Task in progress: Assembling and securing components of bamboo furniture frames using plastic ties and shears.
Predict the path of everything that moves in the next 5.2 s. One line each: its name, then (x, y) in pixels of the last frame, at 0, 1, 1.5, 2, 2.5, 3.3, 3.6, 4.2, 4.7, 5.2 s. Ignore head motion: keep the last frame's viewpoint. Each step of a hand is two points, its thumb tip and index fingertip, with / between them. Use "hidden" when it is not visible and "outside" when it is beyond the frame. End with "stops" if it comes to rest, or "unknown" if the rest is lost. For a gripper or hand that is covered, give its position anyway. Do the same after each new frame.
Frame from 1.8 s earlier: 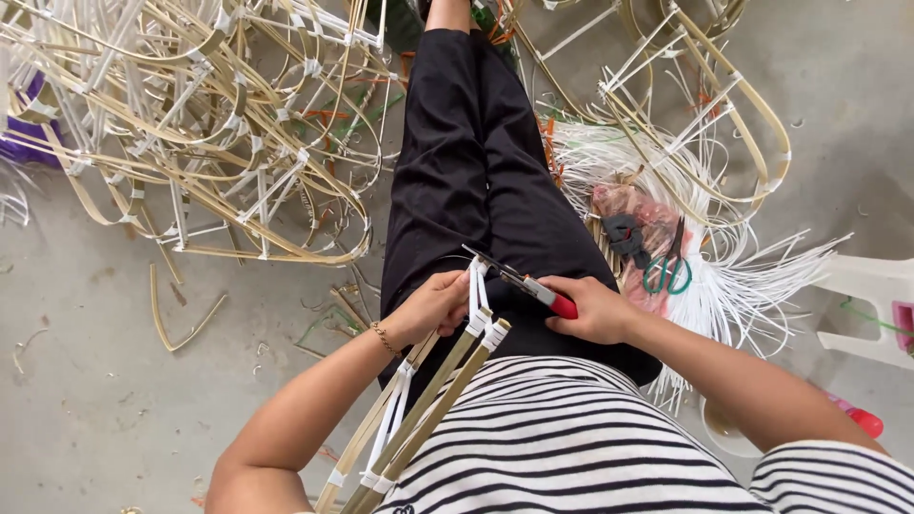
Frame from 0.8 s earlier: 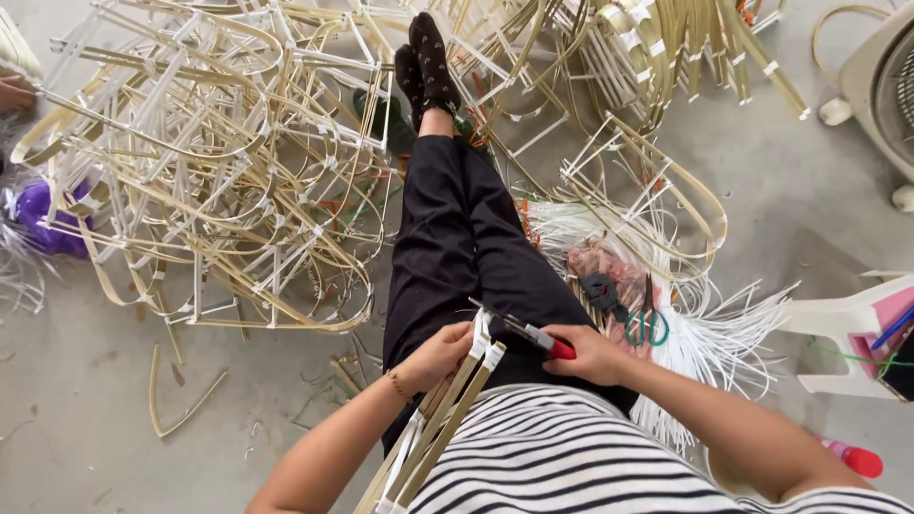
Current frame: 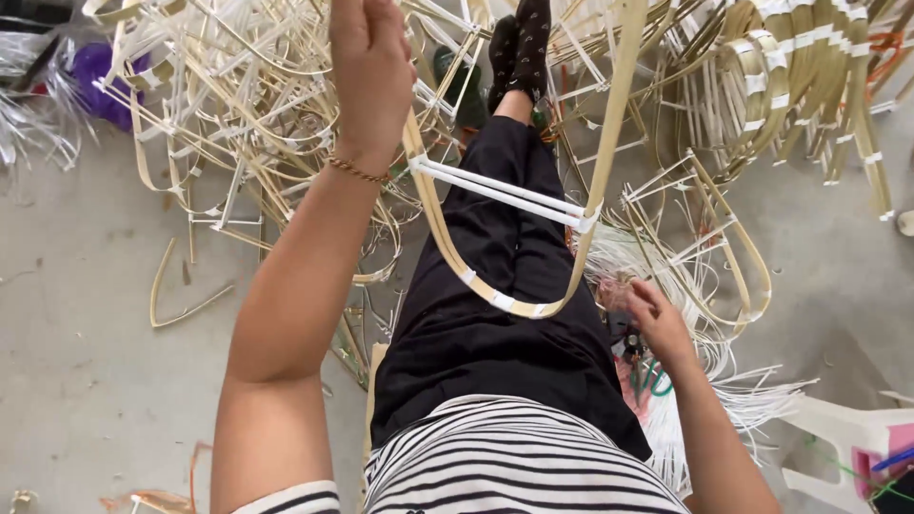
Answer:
U-shaped bamboo frame with white crossbars: (511, 150) (501, 64) hidden hidden hidden hidden hidden hidden hidden hidden
U-shaped bamboo frame with white crossbars: (700, 236) (700, 236) (700, 236) (696, 244) (594, 182) (565, 182) (562, 201) (554, 225) (531, 242) (555, 254)
left hand: outside (425, 151)/(430, 121) (489, 245)/(473, 207) (503, 253)/(492, 226) (509, 189)/(505, 165) (483, 214)/(477, 182) (491, 233)/(496, 196) (480, 259)/(490, 226) (467, 196)/(473, 170) (539, 239)/(549, 176)
right hand: (624, 312)/(631, 293) (630, 231)/(626, 204) (657, 273)/(680, 257) (703, 276)/(702, 276) (689, 272)/(670, 281) (643, 257)/(630, 230) (650, 251)/(629, 230) (653, 220)/(650, 190) (616, 272)/(631, 225) (629, 226)/(632, 194)

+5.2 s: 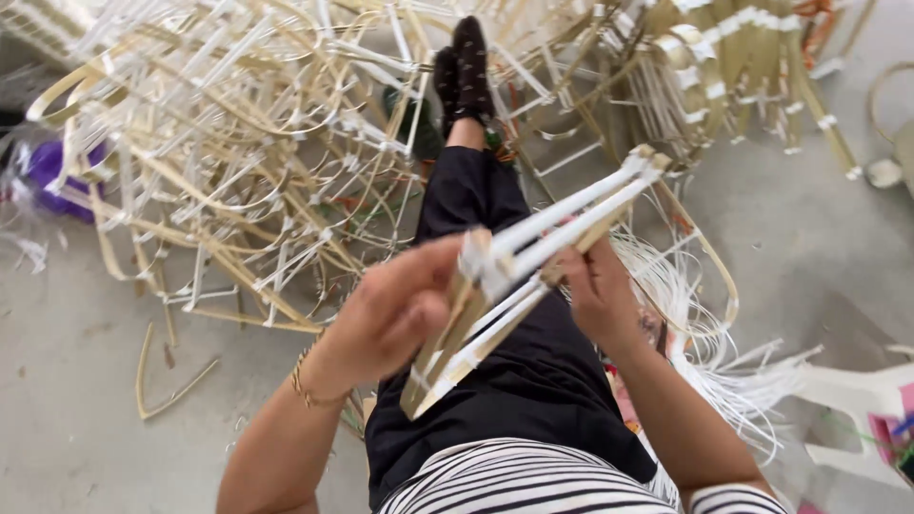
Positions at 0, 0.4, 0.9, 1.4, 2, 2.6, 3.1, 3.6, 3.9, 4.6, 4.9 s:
red-handled pruning shears: (634, 343) (634, 343) (634, 343) (627, 334) (673, 326) (517, 334) (526, 352) (517, 347) (514, 345) (522, 357) (520, 358)
U-shaped bamboo frame with white crossbars: (514, 286) (537, 308) (408, 238) (408, 329) (432, 373) (410, 423) (416, 433) (413, 425) (410, 429) (399, 446) (405, 451)
left hand: (459, 306)/(465, 234) (570, 204)/(586, 175) (507, 177)/(509, 197) (452, 263)/(453, 273) (454, 268)/(461, 257) (462, 312)/(476, 305) (474, 337)/(485, 332) (470, 335)/(478, 335) (466, 335)/(474, 335) (476, 352)/(494, 346) (477, 360)/(496, 348)
right hand: (574, 252)/(571, 218) (568, 263)/(558, 239) (646, 307)/(651, 294) (604, 361)/(658, 348) (665, 353)/(649, 345) (536, 393)/(518, 317) (553, 398)/(534, 327) (542, 377)/(533, 335) (538, 375)/(529, 337) (556, 403)/(532, 325) (545, 381)/(530, 318)

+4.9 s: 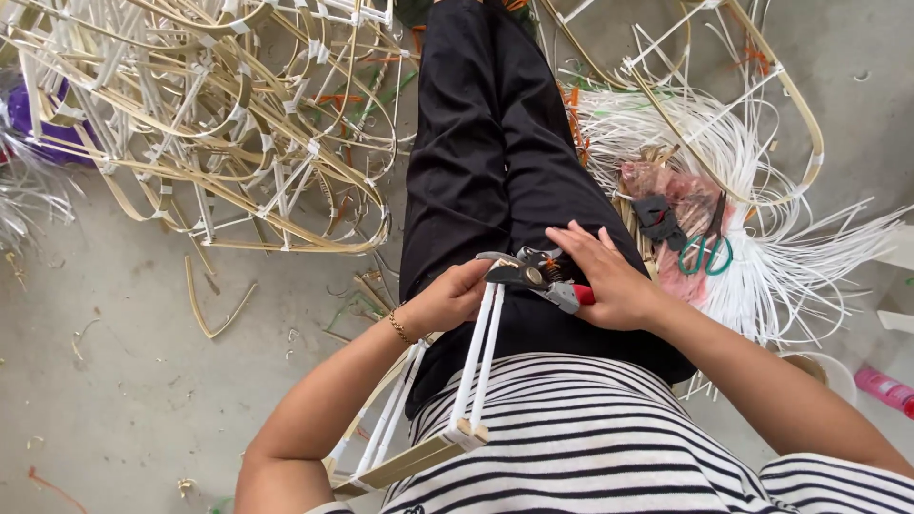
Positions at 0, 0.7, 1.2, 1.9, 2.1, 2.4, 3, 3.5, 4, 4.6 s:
red-handled pruning shears: (540, 280) (552, 286) (577, 229) (573, 196) (573, 189) (570, 195) (668, 211) (650, 220) (650, 220) hidden
U-shaped bamboo frame with white crossbars: (421, 393) (412, 398) (418, 379) (532, 132) (580, 143) (573, 146) (188, 52) hidden hidden hidden
U-shaped bamboo frame with white crossbars: (725, 93) (725, 93) (725, 93) (725, 93) (725, 93) (725, 93) (725, 93) (725, 93) (758, 69) (541, 126)
left hand: (493, 285)/(514, 270) (493, 283)/(513, 269) (490, 252)/(508, 251) (411, 222)/(380, 146) (460, 317)/(443, 243) (461, 322)/(453, 261) (191, 117)/(170, 106) (424, 244)/(416, 222) (511, 218)/(498, 175) (432, 210)/(413, 169)
right hand: (570, 302)/(549, 235) (578, 320)/(564, 266) (573, 282)/(577, 267) (566, 258)/(557, 223) (577, 262)/(560, 228) (577, 270)/(557, 236) (658, 240)/(690, 214) (683, 177)/(693, 165) (809, 158)/(861, 113) (665, 112)/(638, 51)

